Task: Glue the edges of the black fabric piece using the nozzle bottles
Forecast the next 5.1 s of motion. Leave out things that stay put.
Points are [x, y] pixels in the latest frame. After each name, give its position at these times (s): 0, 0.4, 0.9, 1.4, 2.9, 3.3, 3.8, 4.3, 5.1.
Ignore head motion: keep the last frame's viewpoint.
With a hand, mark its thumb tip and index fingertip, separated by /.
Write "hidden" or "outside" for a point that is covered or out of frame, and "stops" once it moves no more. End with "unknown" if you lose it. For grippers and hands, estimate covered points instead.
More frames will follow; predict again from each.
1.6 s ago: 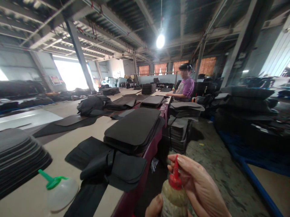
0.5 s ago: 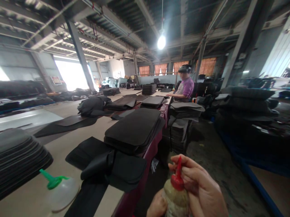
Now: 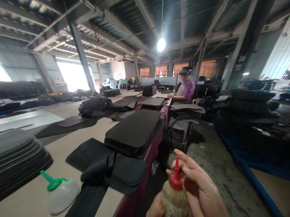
yellowish glue bottle with red nozzle: [176, 200] [175, 198] [177, 198] [174, 195] [177, 196] [183, 203] [175, 192] stops
right hand: [181, 166]/[176, 154] [184, 165]/[179, 164] [183, 163]/[184, 170] [185, 161]/[184, 159] [183, 172]/[177, 161] [196, 167]/[186, 155] [187, 167]/[185, 172] [187, 163]/[188, 170] [182, 167]/[178, 170]

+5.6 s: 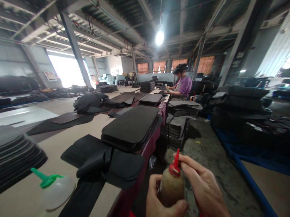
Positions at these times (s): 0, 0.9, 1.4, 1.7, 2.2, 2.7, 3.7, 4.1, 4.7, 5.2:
yellowish glue bottle with red nozzle: [172, 186] [175, 188] [172, 186] [173, 186] [171, 186] [174, 189] [172, 188] [171, 191] [172, 192] [166, 189]
left hand: [182, 202]/[168, 184] [186, 208]/[173, 185] [182, 204]/[172, 183] [184, 206]/[172, 183] [181, 201]/[169, 182] [184, 207]/[175, 183] [183, 210]/[173, 175] [179, 203]/[172, 180] [187, 201]/[173, 180] [176, 199]/[167, 176]
right hand: [179, 161]/[174, 157] [179, 159]/[178, 167] [185, 162]/[185, 163] [181, 164]/[177, 164] [178, 163]/[178, 172] [178, 162]/[177, 169] [175, 164]/[179, 172] [173, 167]/[176, 178] [173, 171]/[176, 178] [171, 171]/[165, 174]

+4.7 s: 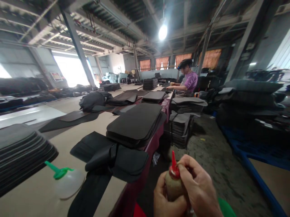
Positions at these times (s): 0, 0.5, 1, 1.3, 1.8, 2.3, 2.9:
yellowish glue bottle with red nozzle: [175, 186] [170, 183] outside outside outside outside outside
left hand: [191, 195]/[177, 175] [180, 192]/[171, 171] outside/[118, 202] outside outside outside outside
right hand: [177, 166]/[180, 173] [175, 165]/[169, 168] [117, 216]/outside outside outside outside outside

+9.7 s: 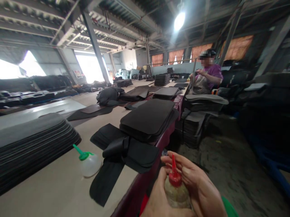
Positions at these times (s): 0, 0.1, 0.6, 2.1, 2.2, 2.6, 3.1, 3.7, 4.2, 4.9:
yellowish glue bottle with red nozzle: [177, 192] [176, 192] [177, 190] hidden [176, 198] [178, 199] [178, 199] [177, 196] [177, 188] [176, 185]
left hand: outside/[183, 174] outside/[181, 176] [191, 211]/[179, 177] unknown
right hand: [183, 167]/[171, 156] [184, 163]/[174, 153] [178, 170]/[177, 180] [187, 168]/[179, 167] [181, 167]/[176, 170] [178, 170]/[178, 181] [178, 171]/[180, 182] [181, 170]/[184, 182] [188, 169]/[192, 182] [195, 172]/[193, 177]

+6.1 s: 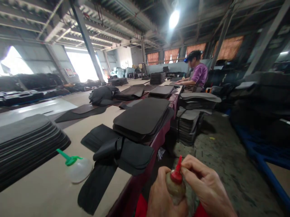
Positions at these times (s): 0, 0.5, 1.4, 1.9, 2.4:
yellowish glue bottle with red nozzle: [175, 186] [175, 185] [175, 186] [178, 192] [173, 196]
left hand: [182, 196]/[174, 177] [183, 192]/[175, 178] [174, 191]/[172, 179] [194, 216]/[182, 183] outside/[181, 187]
right hand: [180, 168]/[181, 181] [178, 169]/[176, 174] [181, 172]/[180, 182] [185, 168]/[187, 179] [191, 163]/[186, 166]

